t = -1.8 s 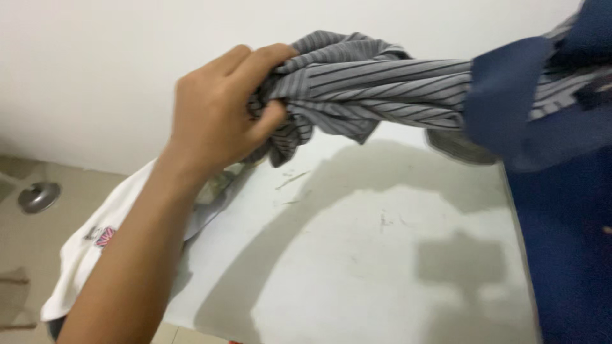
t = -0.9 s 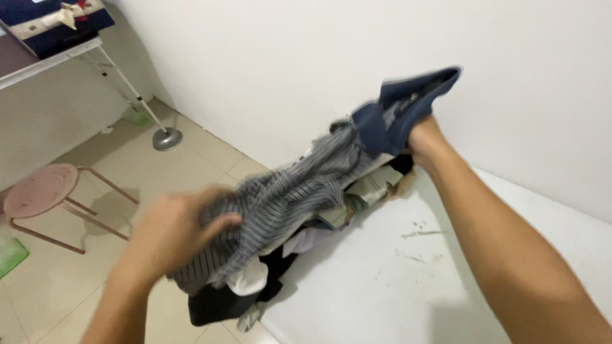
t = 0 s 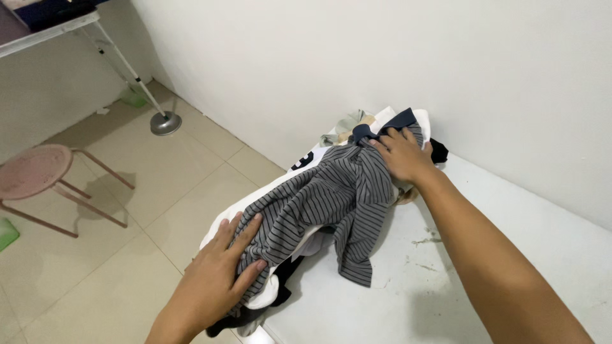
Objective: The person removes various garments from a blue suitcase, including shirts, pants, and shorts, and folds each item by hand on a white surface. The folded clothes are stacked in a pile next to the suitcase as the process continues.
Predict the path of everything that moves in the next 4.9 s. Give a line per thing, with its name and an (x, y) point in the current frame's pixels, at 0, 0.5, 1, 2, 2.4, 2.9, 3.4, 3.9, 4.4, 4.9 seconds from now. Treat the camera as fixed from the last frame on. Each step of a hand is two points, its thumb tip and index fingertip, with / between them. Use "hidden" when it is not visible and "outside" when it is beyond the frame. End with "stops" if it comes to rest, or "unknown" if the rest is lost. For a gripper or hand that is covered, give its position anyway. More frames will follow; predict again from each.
gray striped polo shirt with navy collar: (320, 196) (320, 187) (322, 183) (307, 190) (293, 194) (304, 193) (316, 190) (330, 198) (354, 225) (354, 225)
left hand: (264, 262)/(262, 215) (263, 235)/(246, 185) (272, 239)/(274, 202) (274, 246)/(270, 209) (211, 207)/(214, 187) (255, 235)/(233, 193) (287, 240)/(268, 197) (276, 236)/(256, 191) (492, 273)/(484, 219) outside
right hand: (373, 144)/(379, 138) (383, 214)/(364, 205) (396, 122)/(405, 120) (368, 145)/(370, 121) (348, 178)/(342, 151) (346, 169)/(343, 148) (343, 169)/(343, 140) (461, 238)/(428, 194) outside outside

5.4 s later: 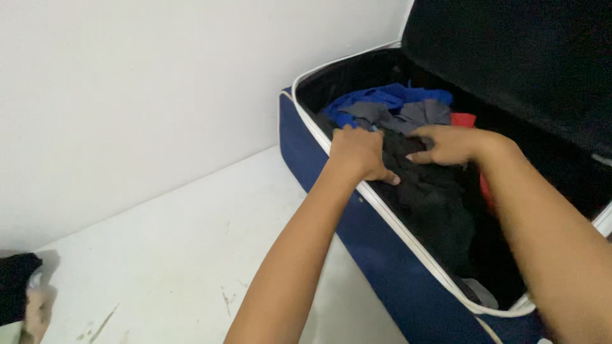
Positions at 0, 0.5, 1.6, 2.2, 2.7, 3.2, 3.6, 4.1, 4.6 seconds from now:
black shirt with white gothic lettering: (426, 196) (410, 159) (472, 74) (364, 106) (321, 130) (323, 177) (316, 243) (226, 332) hidden
left hand: (395, 173)/(389, 127) (362, 101)/(361, 78) (454, 170)/(401, 77) (257, 85)/(309, 66) (242, 109)/(296, 91) (239, 188)/(231, 186) (228, 303)/(230, 282) outside outside
right hand: (411, 164)/(411, 138) (388, 160)/(384, 125) (552, 42)/(497, 18) (412, 120)/(406, 79) (376, 179)/(359, 142) (386, 137)/(377, 104) (378, 178)/(360, 162) (336, 177)/(312, 162) (82, 205)/(45, 210)

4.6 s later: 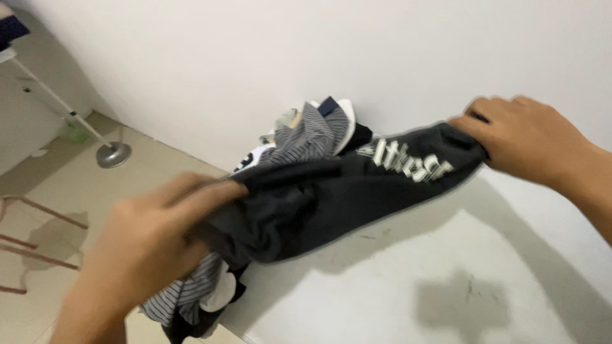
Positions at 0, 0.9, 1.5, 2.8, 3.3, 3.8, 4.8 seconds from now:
black shirt with white gothic lettering: (335, 196) (263, 173) (264, 172) (484, 149) stops
left hand: (208, 230)/(237, 187) (231, 225)/(231, 193) (220, 205)/(211, 174) outside outside outside outside
right hand: (477, 137)/(453, 124) (321, 134)/(316, 126) (338, 137)/(344, 118) outside outside outside outside

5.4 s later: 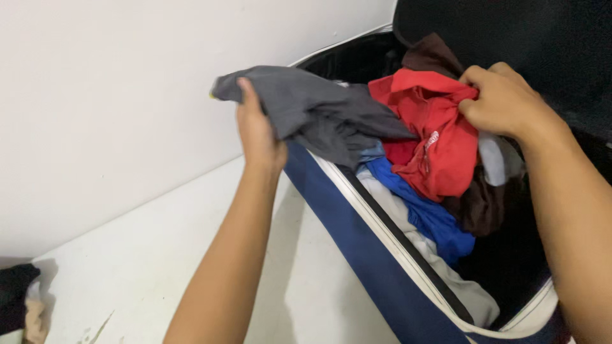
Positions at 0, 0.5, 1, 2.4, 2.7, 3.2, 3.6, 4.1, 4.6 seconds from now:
gray shirt with yellow cartoon print: (311, 110) (212, 148) (241, 250) outside outside outside outside outside outside
red shirt with white logo: (432, 129) (407, 148) (414, 151) hidden hidden hidden hidden hidden (371, 151)
brown shirt with light gray sleeves: (483, 172) (468, 185) (477, 193) hidden hidden hidden hidden hidden (419, 209)
left hand: (238, 81)/(267, 74) (96, 102)/(127, 102) (202, 267)/(185, 242) outside outside outside outside (52, 297)/(52, 274) (227, 201)/(227, 173)
right hand: (466, 105)/(463, 84) (420, 121)/(425, 105) (433, 125)/(433, 93) outside outside (32, 291)/(24, 271) (61, 296)/(55, 276) (147, 275)/(137, 262) (263, 195)/(260, 180)

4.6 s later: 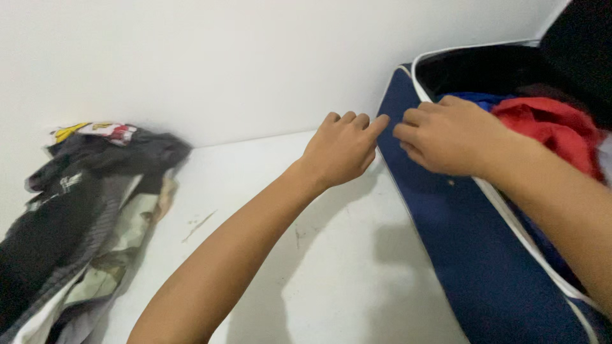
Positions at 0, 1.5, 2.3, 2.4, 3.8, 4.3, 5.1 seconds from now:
red shirt with white logo: (555, 129) outside (466, 121) (450, 127) (179, 137) (107, 103) (132, 136)
left hand: (368, 146)/(381, 120) (548, 107)/(568, 104) (355, 109)/(375, 104) (342, 110)/(361, 106) (204, 187)/(210, 178) (12, 98)/(2, 83) (75, 161)/(72, 147)
right hand: (407, 149)/(406, 135) outside (574, 83)/(565, 94) (549, 93)/(548, 82) (220, 33)/(217, 36) (191, 95)/(188, 86) (205, 157)/(217, 158)

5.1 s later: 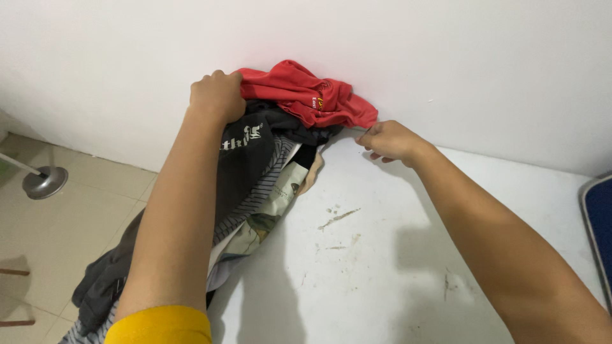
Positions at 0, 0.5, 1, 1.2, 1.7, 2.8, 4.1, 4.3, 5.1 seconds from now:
left hand: (235, 100)/(235, 85) (280, 109)/(277, 101) (482, 156)/(473, 142) outside outside outside outside outside outside
right hand: (357, 140)/(363, 143) (448, 161)/(460, 143) outside outside outside unknown

